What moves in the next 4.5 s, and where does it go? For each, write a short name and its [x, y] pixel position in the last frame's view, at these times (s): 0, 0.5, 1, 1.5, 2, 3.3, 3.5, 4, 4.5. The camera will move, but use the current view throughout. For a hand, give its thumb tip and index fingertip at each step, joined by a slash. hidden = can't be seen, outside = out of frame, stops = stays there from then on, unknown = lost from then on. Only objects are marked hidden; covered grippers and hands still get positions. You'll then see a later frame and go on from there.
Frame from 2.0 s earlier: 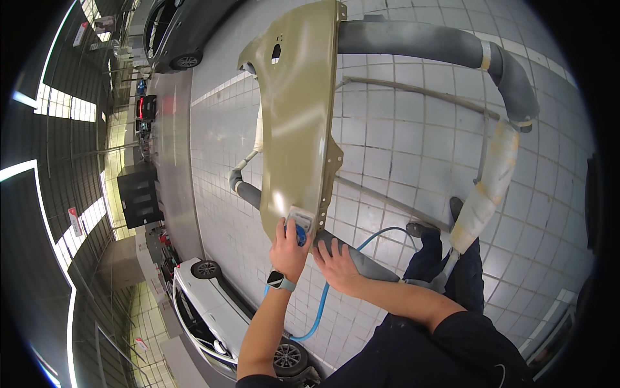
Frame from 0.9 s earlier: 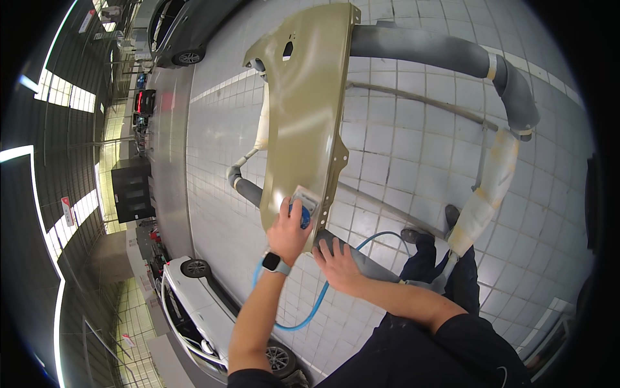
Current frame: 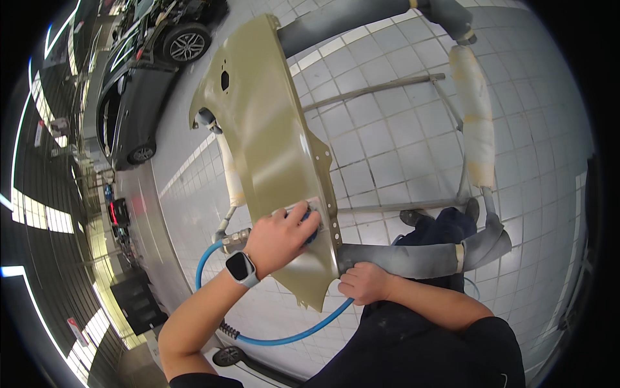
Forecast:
blue pneumatic sander with rectangular pad: [303, 223] [303, 218] [309, 232] [304, 215] [297, 210] [301, 255] [301, 255] [304, 259] [297, 237]
blue air hose: [291, 339] [283, 332] [281, 327] [276, 321] [286, 330] [299, 342] stops
left hand: [300, 244]/[315, 217] [299, 233]/[311, 207] [305, 242]/[317, 221] [301, 229]/[313, 204] [294, 223]/[301, 193] [296, 274]/[309, 246] [295, 275]/[309, 248] [295, 280]/[312, 254] [292, 258]/[301, 232]
right hand: [349, 294]/[351, 290] [339, 285]/[342, 282] [340, 272]/[343, 271] [340, 270]/[344, 268] [337, 277]/[340, 275] [339, 286]/[341, 284] stops

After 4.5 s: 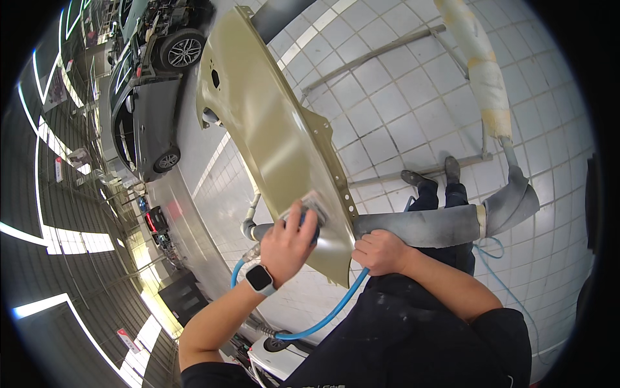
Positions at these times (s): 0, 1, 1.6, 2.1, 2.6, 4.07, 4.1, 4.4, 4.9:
blue pneumatic sander with rectangular pad: [309, 215] [309, 212] [308, 211] [300, 196] [304, 201] [293, 184] [294, 184] [297, 193] [291, 186]
left hand: [307, 237]/[310, 210] [309, 229]/[307, 206] [309, 228]/[306, 204] [304, 210]/[297, 184] [304, 216]/[303, 190] [297, 204]/[293, 176] [296, 202]/[290, 174] [297, 207]/[294, 183] [293, 202]/[289, 175]

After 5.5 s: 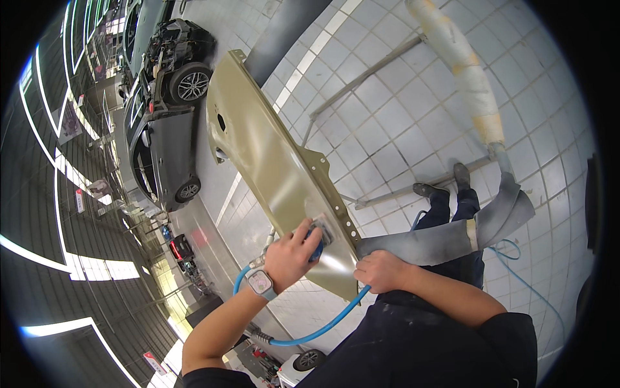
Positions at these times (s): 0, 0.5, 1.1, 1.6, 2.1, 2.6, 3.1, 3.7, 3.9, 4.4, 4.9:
blue pneumatic sander with rectangular pad: [316, 240] [310, 239] [290, 211] [326, 266] [295, 244] [299, 261] [302, 265] [356, 293] [363, 298] [308, 266] [304, 255]
blue air hose: [322, 331] [322, 330] [338, 337] [371, 331] [352, 349] [351, 339] [349, 341] [379, 347] [380, 346] [349, 334] [316, 321]
left hand: [313, 255]/[318, 232] [308, 256]/[312, 231] [298, 217]/[279, 198] [336, 271]/[316, 260] [301, 245]/[280, 236] [304, 263]/[289, 254] [309, 267]/[292, 260] [367, 297]/[351, 296] [372, 299]/[357, 299] [317, 268]/[298, 262] [309, 259]/[295, 247]
right hand: [367, 283]/[366, 278] [366, 282]/[366, 279] [369, 282]/[370, 279] [384, 276]/[384, 274] [383, 320]/[381, 316] [382, 316]/[375, 312] [385, 330]/[378, 329] [412, 332]/[407, 331] [410, 333]/[407, 331] [385, 322]/[381, 321] [342, 321]/[337, 319]

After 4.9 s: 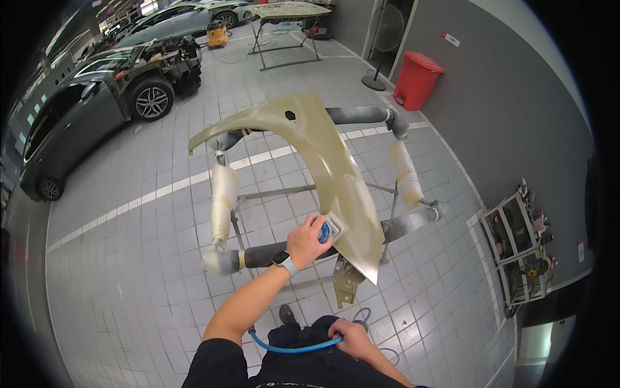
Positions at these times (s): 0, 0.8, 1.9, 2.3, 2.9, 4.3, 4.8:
blue pneumatic sander with rectangular pad: [326, 231] [319, 202] [235, 130] [202, 146] [231, 132] [123, 168] [95, 147]
blue air hose: [295, 350] [268, 289] [227, 229] [228, 229] [224, 237] [142, 246] [116, 207]
left hand: [330, 237]/[324, 219] [321, 211]/[318, 192] [239, 133]/[227, 127] [206, 146]/[195, 144] [235, 134]/[226, 127] [119, 161]/[122, 163] [96, 149]/[92, 145]
right hand: [335, 337]/[331, 334] [306, 300]/[300, 294] [262, 257]/[267, 253] [267, 259]/[273, 258] [259, 270]/[260, 272] [197, 283]/[207, 288] [97, 191]/[104, 180]

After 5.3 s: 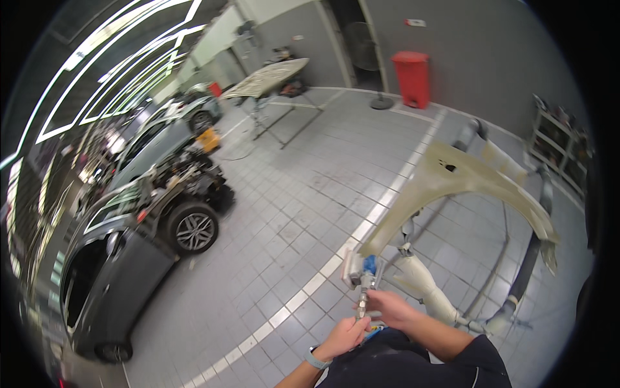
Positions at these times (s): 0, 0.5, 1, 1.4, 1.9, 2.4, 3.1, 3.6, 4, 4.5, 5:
blue pneumatic sander with rectangular pad: [361, 269] [437, 285] [390, 277] [382, 257] [373, 258] [402, 221] [439, 183] [420, 187] [450, 174] [471, 172] [461, 178]
blue air hose: [372, 332] [372, 307] [365, 327] [394, 313] [405, 315] [385, 285] [416, 240] [444, 285] [434, 241] [445, 226] [424, 213]
olive car fender panel: [477, 178] [477, 178] [469, 178] [462, 171] [461, 168] [465, 166] [470, 162] [471, 161] [475, 159] stops
left hand: [366, 318]/[367, 334] [368, 258]/[367, 259] [371, 231]/[370, 247] [365, 217]/[364, 236] [364, 209]/[366, 226] [368, 205]/[370, 224] [360, 198]/[362, 214] [359, 189]/[359, 207] [353, 181]/[353, 199] stops
right hand: [371, 289]/[362, 303] [448, 292]/[438, 284] [392, 274]/[403, 276] [378, 256]/[395, 256] [365, 260]/[386, 255] [397, 219]/[414, 221] [435, 180]/[450, 183] [412, 191]/[431, 187] [443, 174]/[461, 175] [464, 169]/[480, 176] [459, 172]/[470, 184]

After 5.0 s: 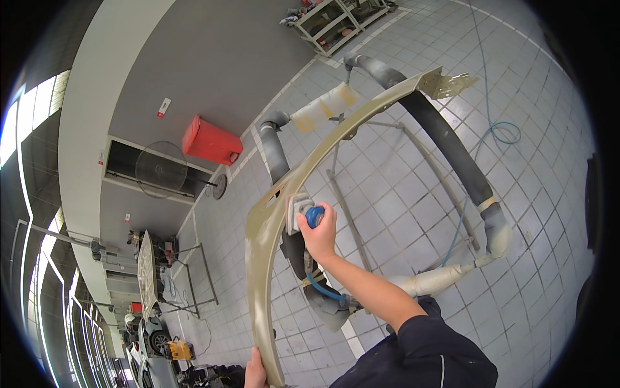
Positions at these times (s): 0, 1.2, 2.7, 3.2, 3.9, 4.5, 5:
blue pneumatic sander with rectangular pad: [305, 215] [328, 184] [368, 136] [310, 220] [398, 375] [348, 382] [345, 380]
blue air hose: [323, 290] [336, 266] [352, 232] [353, 293] outside [298, 387] [298, 386]
olive car fender panel: [291, 184] [291, 185] hidden [286, 190] [282, 232] [279, 239] [281, 230]
left hand: [250, 347]/[269, 352] [263, 349]/[272, 345] unknown
right hand: [297, 216]/[319, 203] [322, 181]/[341, 175] [364, 130]/[381, 132] [305, 220]/[320, 203] [406, 381]/[418, 370] outside/[361, 382] [350, 386]/[355, 380]

